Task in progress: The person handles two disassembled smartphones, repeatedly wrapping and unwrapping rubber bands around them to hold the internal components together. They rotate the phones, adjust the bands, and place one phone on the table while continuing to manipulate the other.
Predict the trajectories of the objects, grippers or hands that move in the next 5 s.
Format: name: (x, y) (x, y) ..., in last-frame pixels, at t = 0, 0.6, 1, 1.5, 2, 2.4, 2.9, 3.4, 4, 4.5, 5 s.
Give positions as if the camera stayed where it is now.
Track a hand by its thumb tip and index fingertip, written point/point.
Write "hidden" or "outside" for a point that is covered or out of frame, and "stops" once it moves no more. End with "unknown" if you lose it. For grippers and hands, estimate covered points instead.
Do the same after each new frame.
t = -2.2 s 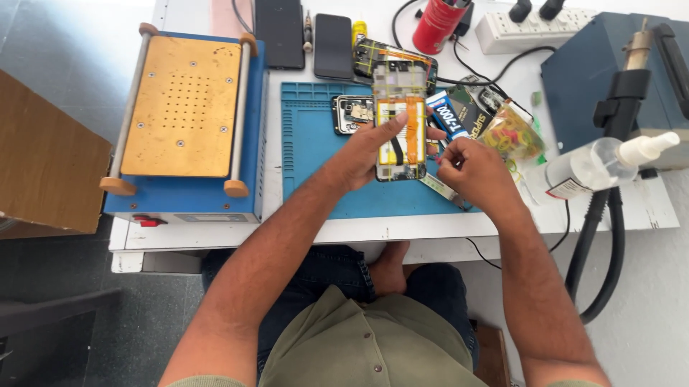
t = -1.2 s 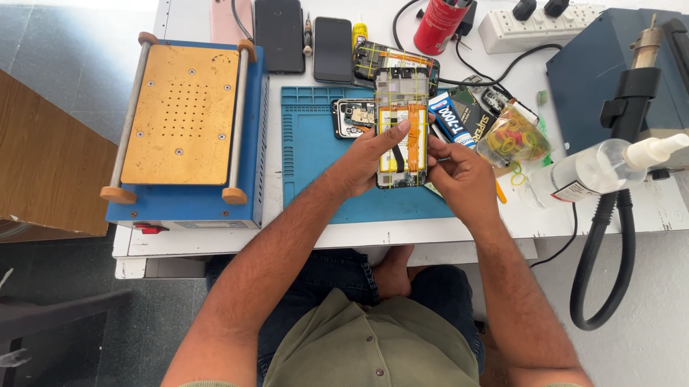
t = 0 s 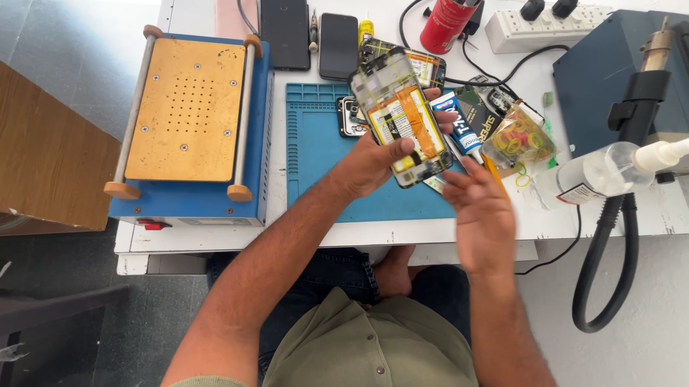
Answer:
disassembled smartphone with yellow-edged battery and orange flex cable: (402, 118) (490, 189) (472, 171) (435, 213) (443, 162) (403, 224) (399, 200) (421, 174) (439, 180) stops
left hand: (412, 142)/(435, 93) (484, 151)/(509, 186) (479, 173)/(493, 183) (460, 206)/(464, 221) (447, 166)/(471, 172) (423, 217)/(416, 238) (407, 192)/(418, 193) (416, 168)/(439, 159) (437, 173)/(461, 170) (435, 171)/(459, 168) (434, 169)/(453, 167)
right hand: (473, 190)/(462, 165) (547, 154)/(546, 141) (561, 157)/(553, 129) (459, 211)/(451, 171) (558, 211)/(506, 156) (423, 220)/(422, 201) (450, 194)/(465, 171) (447, 203)/(447, 188) (454, 199)/(451, 191) (450, 205)/(446, 196) (446, 206)/(442, 197)

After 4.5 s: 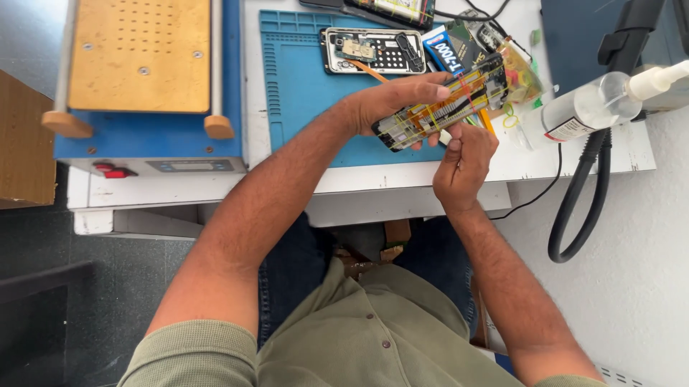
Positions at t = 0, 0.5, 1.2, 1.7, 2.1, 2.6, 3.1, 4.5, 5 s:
disassembled smartphone with yellow-edged battery and orange flex cable: (441, 105) (437, 107) (420, 76) (424, 82) (433, 93) (439, 86) (440, 85) (430, 96) (426, 97)
red rubber band: hidden hidden hidden hidden (450, 74) (458, 63) (458, 56) hidden hidden
left hand: (444, 91)/(462, 94) (440, 91)/(454, 96) (416, 62)/(441, 61) (430, 67)/(440, 61) (438, 80)/(444, 84) (445, 73)/(451, 71) (447, 70)/(452, 67) (439, 83)/(446, 80) (431, 82)/(437, 76)
right hand: (454, 137)/(448, 129) (450, 138)/(443, 130) (451, 166)/(442, 165) (368, 170)/(367, 157) (374, 161)/(373, 148) (362, 165)/(358, 159) (366, 153)/(359, 147) (389, 144)/(379, 130) (399, 149)/(382, 140)

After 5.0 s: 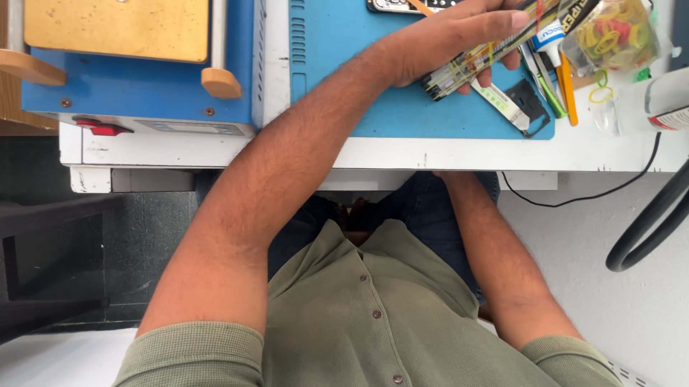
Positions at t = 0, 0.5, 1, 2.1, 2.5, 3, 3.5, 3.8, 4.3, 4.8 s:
disassembled smartphone with yellow-edged battery and orange flex cable: (501, 45) (487, 47) (479, 50) (483, 33) (487, 7) outside (452, 3) (448, 4) (440, 7) (436, 2)
left hand: (516, 25)/(521, 16) (510, 22)/(507, 32) (490, 26)/(498, 33) (491, 4)/outside outside outside outside outside outside outside
right hand: (449, 110)/(429, 97) (430, 110)/(401, 113) (429, 118)/(404, 120) (418, 130)/(426, 110) (483, 188)/(480, 190) outside outside outside outside outside

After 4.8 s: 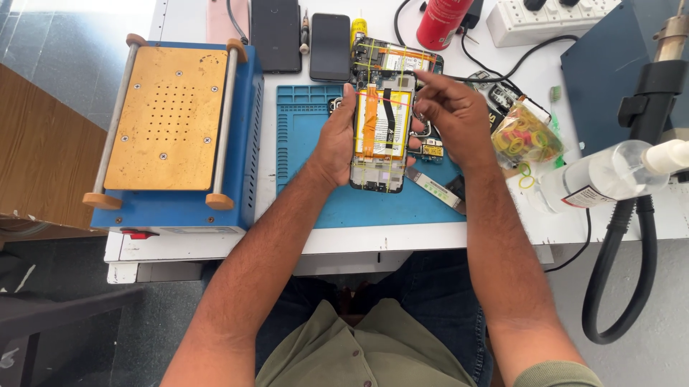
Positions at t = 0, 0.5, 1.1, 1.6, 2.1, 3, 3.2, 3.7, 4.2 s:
left hand: (345, 83)/(409, 98) (351, 88)/(411, 105) (357, 91)/(414, 111) (355, 91)/(413, 110) (349, 91)/(410, 109) (353, 99)/(407, 103) (356, 104)/(409, 104) (354, 97)/(406, 106) (354, 91)/(410, 101)
right hand: (417, 104)/(420, 72) (412, 116)/(414, 69) (418, 101)/(415, 78) (417, 100)/(414, 78) (413, 111)/(410, 78) (416, 94)/(409, 76) (412, 100)/(407, 77) (410, 104)/(407, 79) (418, 102)/(414, 76)

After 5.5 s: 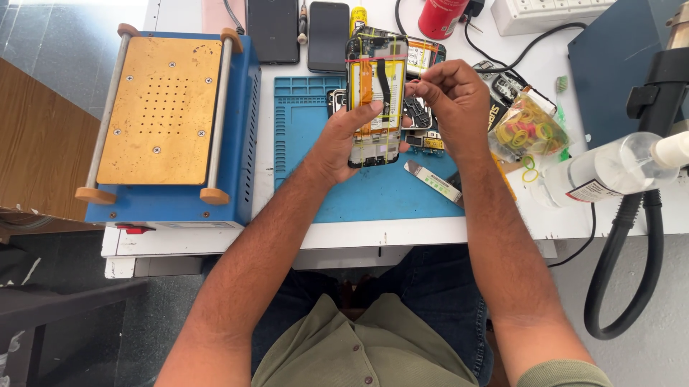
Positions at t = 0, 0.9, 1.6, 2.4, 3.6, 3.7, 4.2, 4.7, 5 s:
disassembled smartphone with yellow-edged battery and orange flex cable: (376, 101) (399, 133) (395, 105) (382, 101) (401, 120) (401, 120) (396, 127) stops
red rubber band: (376, 60) (421, 106) (395, 62) (381, 62) hidden hidden hidden hidden hidden
left hand: (377, 101)/(398, 96) (405, 141)/(409, 134) (399, 105)/(427, 96) (390, 109)/(408, 103) (389, 105)/(410, 116) (385, 106)/(409, 107) (384, 102)/(410, 105) (387, 100)/(413, 123) (386, 102)/(413, 119)
right hand: (419, 84)/(426, 78) (531, 47)/(444, 61) (514, 113)/(462, 117) (469, 71)/(413, 66) (416, 98)/(422, 52) (416, 96)/(424, 51) (405, 101)/(412, 57) (400, 105)/(405, 62) (403, 101)/(410, 57)

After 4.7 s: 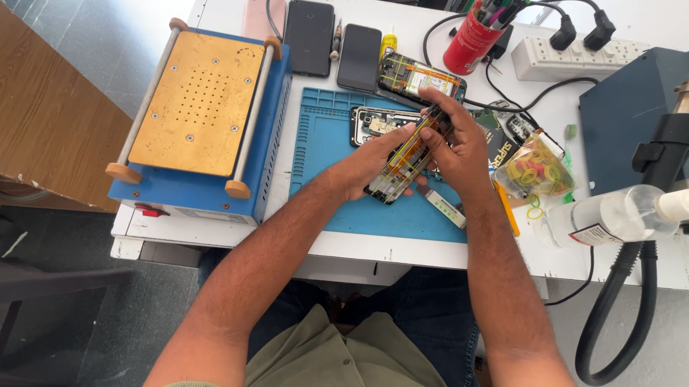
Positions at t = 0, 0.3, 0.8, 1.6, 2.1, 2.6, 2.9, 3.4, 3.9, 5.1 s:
disassembled smartphone with yellow-edged battery and orange flex cable: (409, 154) (410, 153) (407, 155) (407, 132) (405, 133) (401, 133) (401, 133) (402, 131) (404, 128) (415, 133)
left hand: (407, 124)/(428, 150) (406, 126)/(428, 146) (404, 131)/(424, 149) (380, 109)/(432, 121) (375, 106)/(431, 120) (375, 106)/(428, 118) (374, 106)/(428, 119) (374, 106)/(427, 118) (377, 105)/(427, 115) (396, 117)/(437, 125)
right hand: (419, 131)/(429, 92) (422, 128)/(435, 88) (419, 132)/(431, 89) (446, 134)/(454, 81) (438, 126)/(456, 82) (437, 124)/(450, 101) (435, 123)/(447, 105) (438, 121)/(448, 104) (445, 118)/(448, 101) (448, 124)/(445, 105)

